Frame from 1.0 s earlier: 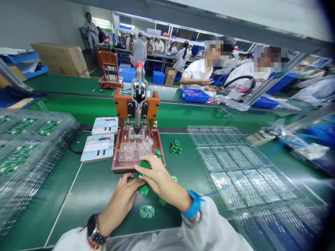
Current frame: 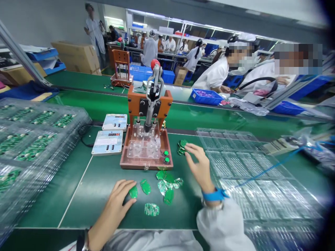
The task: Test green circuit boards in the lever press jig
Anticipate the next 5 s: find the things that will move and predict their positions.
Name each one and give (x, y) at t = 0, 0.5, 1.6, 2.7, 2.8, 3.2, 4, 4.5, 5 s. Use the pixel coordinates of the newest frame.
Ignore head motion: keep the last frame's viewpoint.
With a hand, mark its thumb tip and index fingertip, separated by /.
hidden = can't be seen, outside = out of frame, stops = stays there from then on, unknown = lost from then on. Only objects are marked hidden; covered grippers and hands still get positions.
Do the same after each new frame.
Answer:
red-handled press lever: (155, 64) (155, 64) (155, 64) (155, 64) (154, 64) (155, 65) (155, 66) (166, 41) (150, 120)
green circuit board: (133, 192) (132, 151) (137, 149) stops
green circuit board: (146, 187) (146, 186) (151, 149) stops
left hand: (134, 194)/(138, 184) (133, 156)/(136, 147) (137, 152)/(140, 138) (137, 152)/(140, 137) (138, 152)/(139, 138) (137, 153)/(138, 143) (136, 152)/(138, 141) (118, 135)/(118, 130) (120, 148)/(123, 125)
right hand: (184, 155)/(180, 151) (147, 199)/(138, 189) (148, 155)/(147, 150) (158, 40)/(155, 53) (149, 53)/(149, 58) (147, 57)/(150, 63) (149, 55)/(157, 62) (153, 47)/outside (152, 136)/(128, 122)

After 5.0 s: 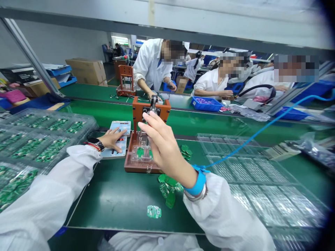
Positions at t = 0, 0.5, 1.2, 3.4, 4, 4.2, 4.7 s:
red-handled press lever: (152, 125) (155, 133) stops
green circuit board: (154, 211) (154, 211) (152, 211) (159, 184) hidden hidden hidden
left hand: (124, 152)/(127, 131) (120, 150)/(123, 131) (116, 152)/(122, 131) (127, 122)/(126, 120) (133, 148)/(131, 137) stops
right hand: (153, 138)/(134, 126) (175, 181)/(167, 176) (151, 219)/(148, 207) (164, 184)/(160, 179) (172, 156)/(170, 151) (173, 156)/(170, 151) (171, 159)/(170, 153)

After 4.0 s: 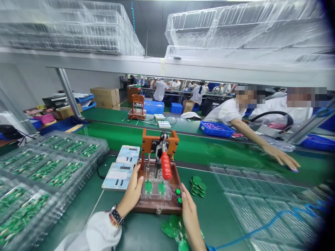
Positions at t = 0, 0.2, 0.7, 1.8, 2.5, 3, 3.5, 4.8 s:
red-handled press lever: (166, 166) (166, 166) (166, 166) (165, 167) (166, 117) stops
green circuit board: (149, 186) (149, 186) (149, 186) (149, 186) (149, 186) (149, 186) (148, 186) (201, 192)
green circuit board: hidden hidden hidden hidden hidden hidden outside (146, 222)
left hand: (141, 176)/(140, 164) (141, 176)/(139, 163) (139, 174)/(139, 164) (138, 177)/(142, 169) (151, 230)/(164, 228) outside/(171, 247) outside (146, 232)/(152, 215)
right hand: (183, 191)/(180, 184) (183, 192)/(180, 184) (182, 195)/(181, 186) (164, 185)/(162, 166) (187, 175)/(183, 178) (159, 194)/(156, 183) (146, 196)/(144, 187) (197, 197)/(197, 193)

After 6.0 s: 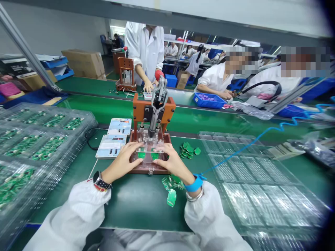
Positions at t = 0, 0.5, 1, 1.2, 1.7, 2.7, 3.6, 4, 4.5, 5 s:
red-handled press lever: (159, 75) (159, 75) (157, 74) (159, 71) (158, 75) (161, 110) (159, 131) stops
stack of green circuit boards: (186, 151) (186, 151) (186, 151) (186, 151) (186, 151) hidden (191, 148) (189, 146) (201, 129) (189, 115)
left hand: (141, 158)/(144, 144) (141, 158)/(142, 142) (122, 145)/(121, 138) (129, 150)/(130, 147) (157, 172)/(160, 156) (118, 163)/(120, 146) (118, 153)/(123, 131) (113, 151)/(118, 130) (113, 153)/(120, 132) (115, 154)/(122, 134)
right hand: (154, 161)/(153, 152) (154, 160)/(153, 156) (156, 60)/(155, 77) (153, 59)/(154, 69) (153, 64)/(156, 72) (159, 112)/(144, 108) (180, 153)/(186, 139) (178, 149)/(180, 144) (191, 131)/(190, 131) (181, 119)/(184, 120)

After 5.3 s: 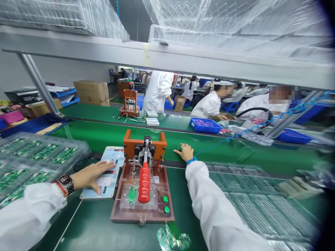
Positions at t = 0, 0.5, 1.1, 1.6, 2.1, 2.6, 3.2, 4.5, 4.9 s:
red-handled press lever: (144, 183) (144, 183) (144, 183) (144, 183) (144, 183) (144, 183) (141, 184) (149, 118) (149, 118)
stack of green circuit boards: (183, 149) (199, 169) stops
left hand: (103, 194)/(116, 166) (97, 194)/(109, 163) (91, 172)/(95, 155) (92, 174)/(95, 155) (91, 174)/(96, 157) (92, 177)/(97, 159) (92, 176)/(96, 161) (90, 177)/(98, 163) outside
right hand: (174, 149)/(180, 145) (174, 165)/(177, 157) (184, 188)/(190, 176) (178, 241)/(173, 229) (177, 234)/(175, 227) (175, 232)/(172, 219) (141, 205)/(137, 173) (156, 113)/(159, 114) (146, 203)/(143, 194)

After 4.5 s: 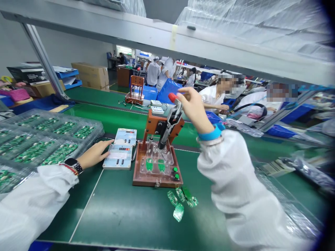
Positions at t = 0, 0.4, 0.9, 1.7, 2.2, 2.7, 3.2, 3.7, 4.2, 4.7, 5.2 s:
green circuit board: (149, 165) (149, 165) (148, 166) (149, 166) (157, 169) (195, 164) stops
green circuit board: (172, 198) (172, 198) (166, 203) (156, 211) (154, 210) (154, 223) (153, 214) (157, 209) (148, 163) stops
green circuit board: (178, 212) (178, 212) (178, 212) (178, 212) (178, 212) (178, 212) (177, 215) (165, 168) (161, 166) stops
left hand: (110, 150)/(114, 140) (145, 216)/(154, 214) (173, 227)/(180, 204) (159, 218)/(166, 203) (160, 205)/(161, 204) (160, 223)/(162, 215) (149, 221)/(156, 207) (157, 217)/(163, 204) (150, 167)/(152, 158) (150, 168)/(154, 160) (149, 168)/(151, 152)
right hand: (179, 94)/(180, 95) (161, 170)/(158, 164) (149, 171)/(145, 163) (147, 170)/(144, 163) (155, 175)/(148, 166) (192, 163)/(191, 158) (181, 221)/(170, 214) (167, 164)/(165, 159) (160, 163)/(159, 156) (158, 169)/(157, 159) (169, 157)/(165, 149)

